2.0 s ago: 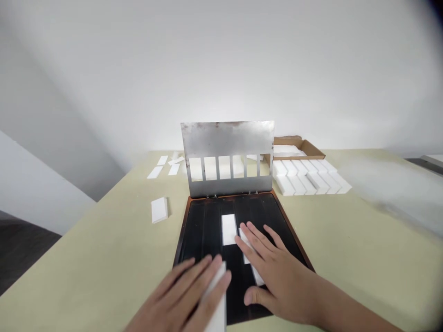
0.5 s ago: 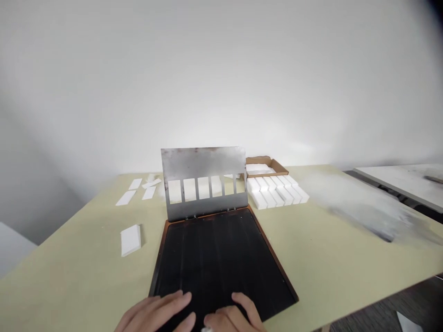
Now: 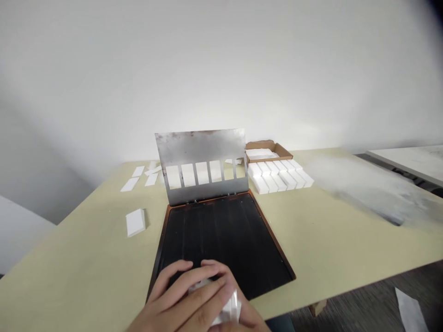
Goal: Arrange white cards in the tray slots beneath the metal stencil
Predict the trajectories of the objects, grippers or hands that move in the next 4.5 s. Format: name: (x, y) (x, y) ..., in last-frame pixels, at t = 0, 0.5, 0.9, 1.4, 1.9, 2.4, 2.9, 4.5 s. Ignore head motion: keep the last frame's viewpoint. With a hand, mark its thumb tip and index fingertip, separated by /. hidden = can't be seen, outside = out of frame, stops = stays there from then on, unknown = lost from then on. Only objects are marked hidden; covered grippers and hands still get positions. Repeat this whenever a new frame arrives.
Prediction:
stack of white cards: (223, 306) (230, 322) (234, 308) (244, 302) (266, 286) (252, 252) (253, 261) (287, 180)
right hand: (211, 320)/(202, 266) (243, 299)/(210, 248) (249, 269)/(222, 240) (254, 273)/(233, 236) (293, 272)/(241, 231) (262, 261)/(259, 256) (276, 300)/(257, 236) (281, 184)/(282, 181)

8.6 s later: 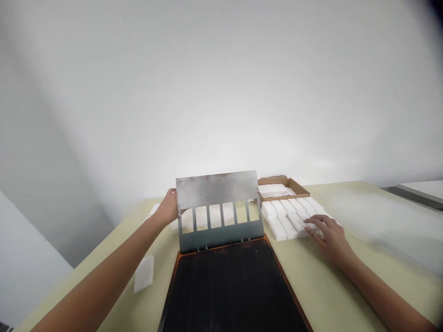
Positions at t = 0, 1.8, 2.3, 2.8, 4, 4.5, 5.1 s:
translucent plastic film sheet: (204, 216) (207, 214) (157, 178) (152, 262) (199, 258) (202, 252) (207, 257)
left hand: (191, 202)/(191, 195) (205, 199)/(204, 195) (143, 157)/(142, 158) (145, 191)/(147, 200) (201, 228)/(208, 236) (199, 228)/(208, 237) (196, 237)/(216, 239)
right hand: (309, 228)/(305, 224) (311, 226)/(306, 224) (314, 225)/(309, 224) (245, 200)/(239, 193) (214, 227)/(219, 235) (211, 241)/(215, 242) (213, 238)/(218, 236)

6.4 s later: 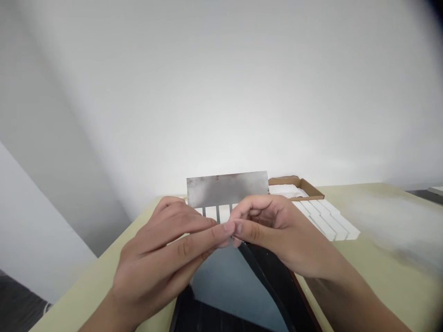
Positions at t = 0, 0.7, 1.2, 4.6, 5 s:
translucent plastic film sheet: (228, 286) (226, 280) (241, 283) hidden hidden
clear backing film: (262, 272) (262, 270) (268, 257) hidden hidden
left hand: (213, 238)/(234, 236) (198, 231)/(218, 246) (204, 243)/(216, 281) unknown
right hand: (229, 224)/(230, 234) (233, 248)/(257, 258) (260, 235)/(287, 259) unknown

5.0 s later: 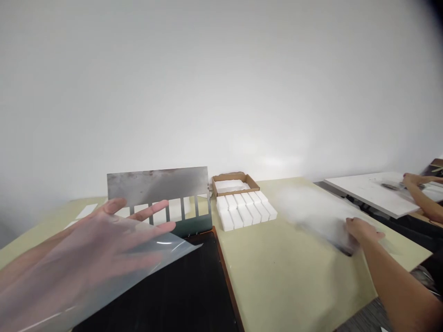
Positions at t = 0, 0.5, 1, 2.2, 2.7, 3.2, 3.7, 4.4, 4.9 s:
translucent plastic film sheet: hidden hidden outside outside outside (155, 327) (154, 328) (154, 331) (173, 317)

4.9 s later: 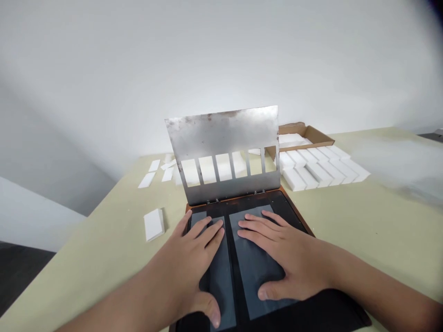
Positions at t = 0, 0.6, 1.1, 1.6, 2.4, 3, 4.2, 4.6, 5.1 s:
translucent plastic film sheet: (262, 261) (267, 261) (264, 260) (263, 259) (270, 250) (269, 246) stops
left hand: (225, 323)/(227, 233) (220, 239)/(222, 219) (217, 235)/(217, 222) (230, 243)/(229, 214) (248, 267)/(239, 218) (238, 235)/(240, 210) (233, 230)/(237, 217) (248, 242)/(250, 218) (255, 269)/(263, 239)
right hand: (264, 304)/(239, 234) (260, 295)/(237, 230) (255, 248)/(247, 221) (257, 267)/(246, 219) (262, 269)/(248, 215) (268, 230)/(259, 210) (277, 261)/(260, 211) stops

